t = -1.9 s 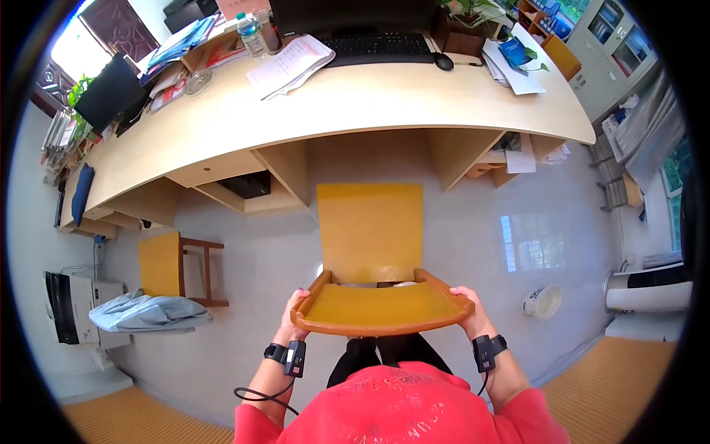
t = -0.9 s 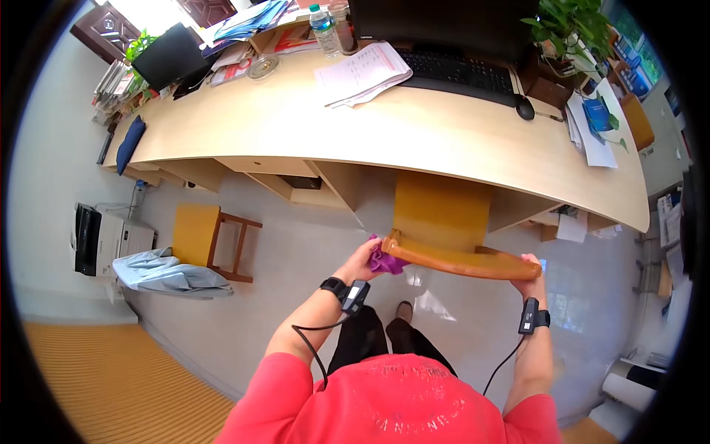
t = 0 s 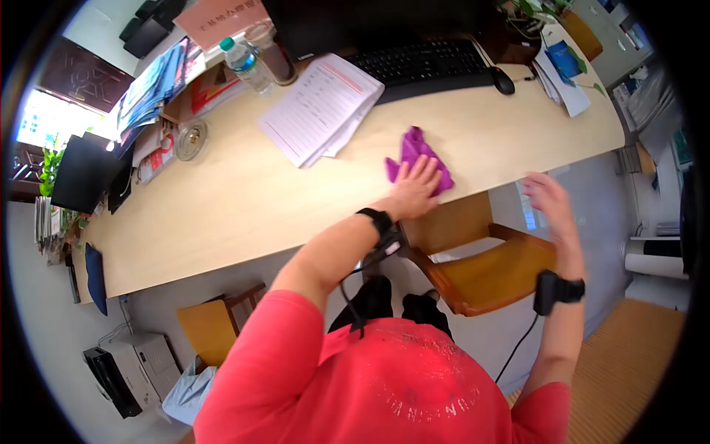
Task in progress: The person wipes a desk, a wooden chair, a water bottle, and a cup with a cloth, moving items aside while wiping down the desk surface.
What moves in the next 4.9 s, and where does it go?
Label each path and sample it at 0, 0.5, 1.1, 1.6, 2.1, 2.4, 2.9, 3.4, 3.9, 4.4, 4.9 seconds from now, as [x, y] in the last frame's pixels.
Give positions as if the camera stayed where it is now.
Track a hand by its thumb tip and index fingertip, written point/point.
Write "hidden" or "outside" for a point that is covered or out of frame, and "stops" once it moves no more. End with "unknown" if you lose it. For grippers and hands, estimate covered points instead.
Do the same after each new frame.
purple cloth: [419, 162] [380, 173] [465, 118] [454, 134] [317, 119] [329, 87] [258, 144] [417, 142] [390, 138] [328, 128] [326, 139]
stack of white papers with red print: [322, 109] [322, 109] [324, 106] [266, 121] [212, 186] [204, 196] [189, 197] [198, 197] [194, 168] [203, 196] [194, 212]
left hand: [434, 199]/[435, 171] [293, 218]/[269, 176] [358, 138]/[331, 105] [249, 156]/[249, 156] [192, 212]/[196, 203] [183, 217]/[188, 213] [156, 213]/[161, 207] [160, 210]/[165, 200] [153, 183]/[157, 173] [159, 201]/[162, 192] [155, 214]/[159, 205]
right hand: [533, 190]/[528, 179] [353, 200]/[353, 170] [453, 119]/[468, 100] [438, 136]/[454, 118] [301, 125]/[314, 104] [304, 79]/[314, 65] [251, 163]/[247, 141] [394, 140]/[414, 126] [368, 152]/[372, 132] [312, 143]/[312, 126] [315, 157]/[307, 136]

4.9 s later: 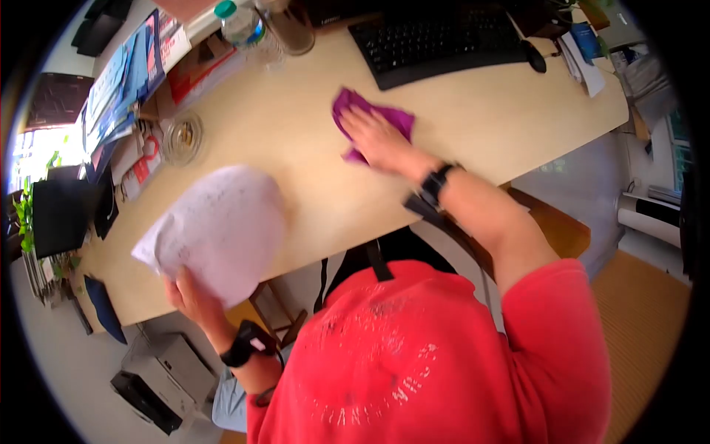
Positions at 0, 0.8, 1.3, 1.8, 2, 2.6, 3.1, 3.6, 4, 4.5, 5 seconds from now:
purple cloth: [369, 124] [326, 154] [442, 124] [533, 112] [499, 112] [554, 100] [550, 101] [540, 117] [490, 164] [324, 134] [200, 202]
stack of white papers with red print: [214, 233] [216, 213] [235, 189] [260, 163] [293, 147] [393, 31] [436, 69] stops
plastic water bottle with green cap: [246, 31] [246, 31] [246, 31] [246, 31] [246, 31] [246, 31] [246, 31] [246, 31] [244, 35] [196, 116] [201, 160]
left hand: [178, 267]/[176, 250] [163, 249]/[160, 238] [179, 219]/[177, 203] [212, 178]/[208, 159] [255, 142]/[251, 125] [441, 57]/[440, 46] [486, 62]/[467, 44] [269, 57]/[218, 68] [267, 38]/[235, 39] [213, 121]/[211, 108] [186, 178]/[229, 152]
right hand: [358, 146]/[345, 121] [324, 179]/[306, 162] [410, 138]/[423, 113] [505, 110]/[518, 96] [472, 117]/[484, 97] [543, 102]/[547, 87] [542, 101]/[545, 85] [528, 116]/[535, 100] [474, 181]/[483, 152] [321, 154]/[301, 144] [223, 215]/[198, 173]

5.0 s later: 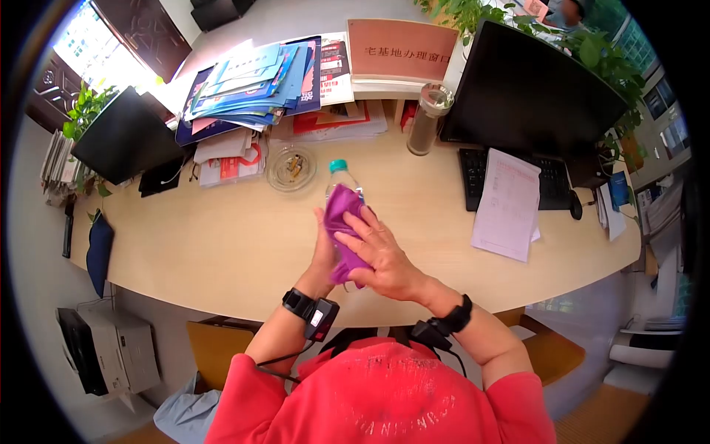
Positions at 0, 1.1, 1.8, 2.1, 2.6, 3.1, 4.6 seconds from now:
purple cloth: [345, 233] [347, 212] [331, 232] [333, 166] [332, 259] [315, 269] [352, 187]
plastic water bottle with green cap: [344, 200] [335, 211] [326, 204] [364, 245] [335, 218] [325, 225] [259, 275]
left hand: [317, 205]/[361, 206] [315, 201]/[358, 195] [315, 210]/[354, 202] [334, 220]/[362, 209] [325, 224]/[350, 217] [303, 222]/[346, 223] [223, 276]/[260, 262]
right hand: [360, 252]/[358, 210] [339, 247]/[350, 199] [332, 270]/[322, 227] [340, 191]/[338, 150] [350, 277]/[333, 239] [336, 287]/[317, 267] [345, 199]/[337, 181]

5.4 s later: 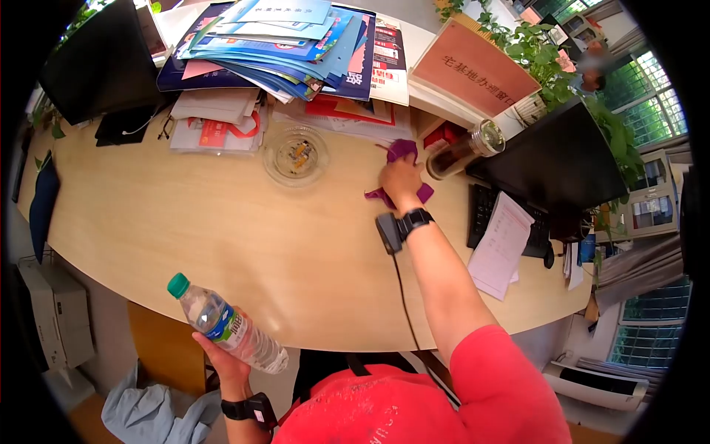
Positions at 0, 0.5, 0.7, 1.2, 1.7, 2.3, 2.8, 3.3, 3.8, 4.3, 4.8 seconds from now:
purple cloth: [401, 175] [363, 197] [365, 178] [380, 187] [418, 264] [435, 277] [435, 277] [435, 276] [436, 277] [443, 253] [417, 185]
plastic water bottle with green cap: [230, 326] [233, 320] [234, 323] [235, 319] [358, 205] [407, 129] [418, 132] stops
glass tea tumbler with silver lid: [465, 150] [465, 150] [465, 150] [465, 150] [465, 150] [465, 150] [465, 150] [469, 141] [432, 187] [337, 250] [330, 258]
left hand: [188, 329]/[227, 309] [191, 324]/[231, 302] [191, 327]/[230, 304] [225, 338]/[225, 293] [383, 227]/[350, 184] [422, 145]/[401, 114] [417, 161]/[391, 135] [479, 166]/[455, 137] [442, 210]/[430, 179] [359, 272]/[347, 243] [354, 276]/[338, 238]
right hand: [387, 170]/[393, 167] [357, 199]/[357, 180] [346, 179]/[357, 159] [374, 189]/[380, 171] [416, 273]/[426, 249] [431, 287]/[441, 266] [431, 287]/[441, 267] [432, 287]/[441, 267] [433, 285]/[442, 267] [429, 266]/[439, 244] [412, 186]/[412, 166]

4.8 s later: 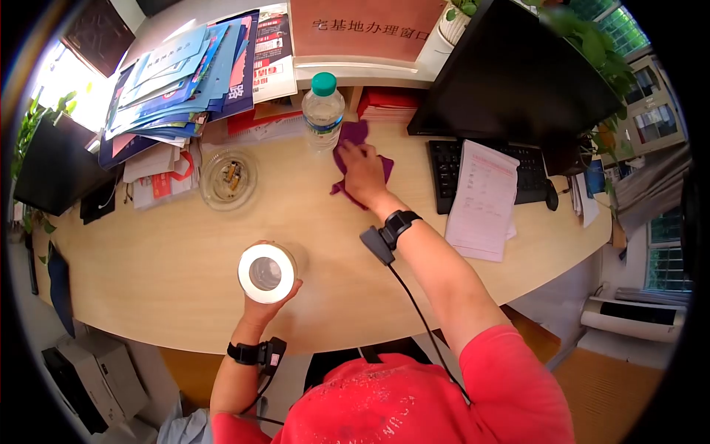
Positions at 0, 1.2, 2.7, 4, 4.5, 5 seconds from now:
purple cloth: [359, 164] [368, 154] [388, 182] [361, 220] [367, 219] [307, 181]
plastic water bottle with green cap: [323, 113] [323, 113] [323, 113] [345, 106] [350, 111] [350, 111]
glass tea tumbler with silver lid: [268, 272] [270, 271] [266, 260] [241, 302] [243, 301] [246, 290]
left hand: [298, 283]/[271, 251] [301, 282]/[271, 245] [298, 277]/[289, 268] [271, 309]/[259, 301] [274, 307]/[248, 283] [273, 302]/[250, 279]
right hand: [353, 167]/[348, 146] [350, 160]/[342, 141] [361, 195]/[379, 165] [324, 137]/[353, 108] [343, 240]/[353, 207] [297, 203]/[292, 179]

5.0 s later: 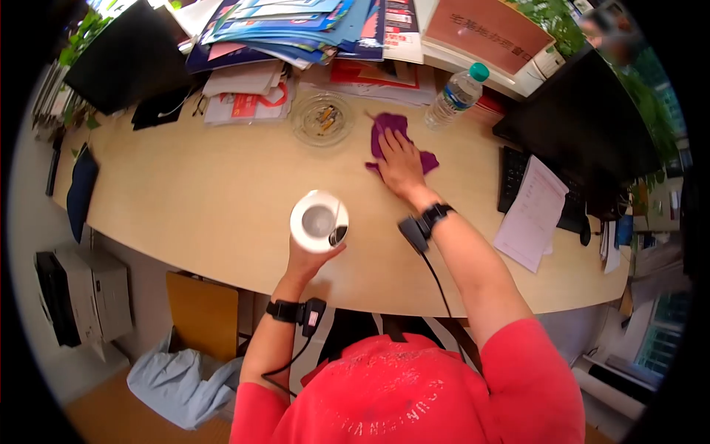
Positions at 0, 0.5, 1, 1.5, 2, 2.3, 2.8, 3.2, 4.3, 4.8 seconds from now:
purple cloth: [398, 144] [409, 227] [393, 198] [464, 207] [476, 237] [466, 219] [434, 234] [429, 263] [485, 164] [470, 185]
glass tea tumbler with silver lid: [318, 223] [349, 203] [386, 232] [423, 218] [432, 237] [438, 234] [407, 198] [425, 220] [359, 236] [360, 236]
left hand: [343, 242]/[325, 214] [333, 192]/[363, 191] [353, 199]/[398, 207] [418, 272]/[410, 205] [434, 267]/[428, 213] [443, 267]/[429, 209] [441, 246]/[424, 204] [439, 257]/[411, 203] [382, 251]/[368, 208] [386, 252]/[372, 210]
right hand: [384, 161]/[385, 138] [407, 243]/[401, 218] [404, 197]/[406, 151] [491, 194]/[466, 175] [476, 236]/[469, 192] [491, 215]/[467, 197] [446, 217]/[429, 200] [441, 214]/[417, 208] [463, 167]/[476, 155] [456, 193]/[457, 173]

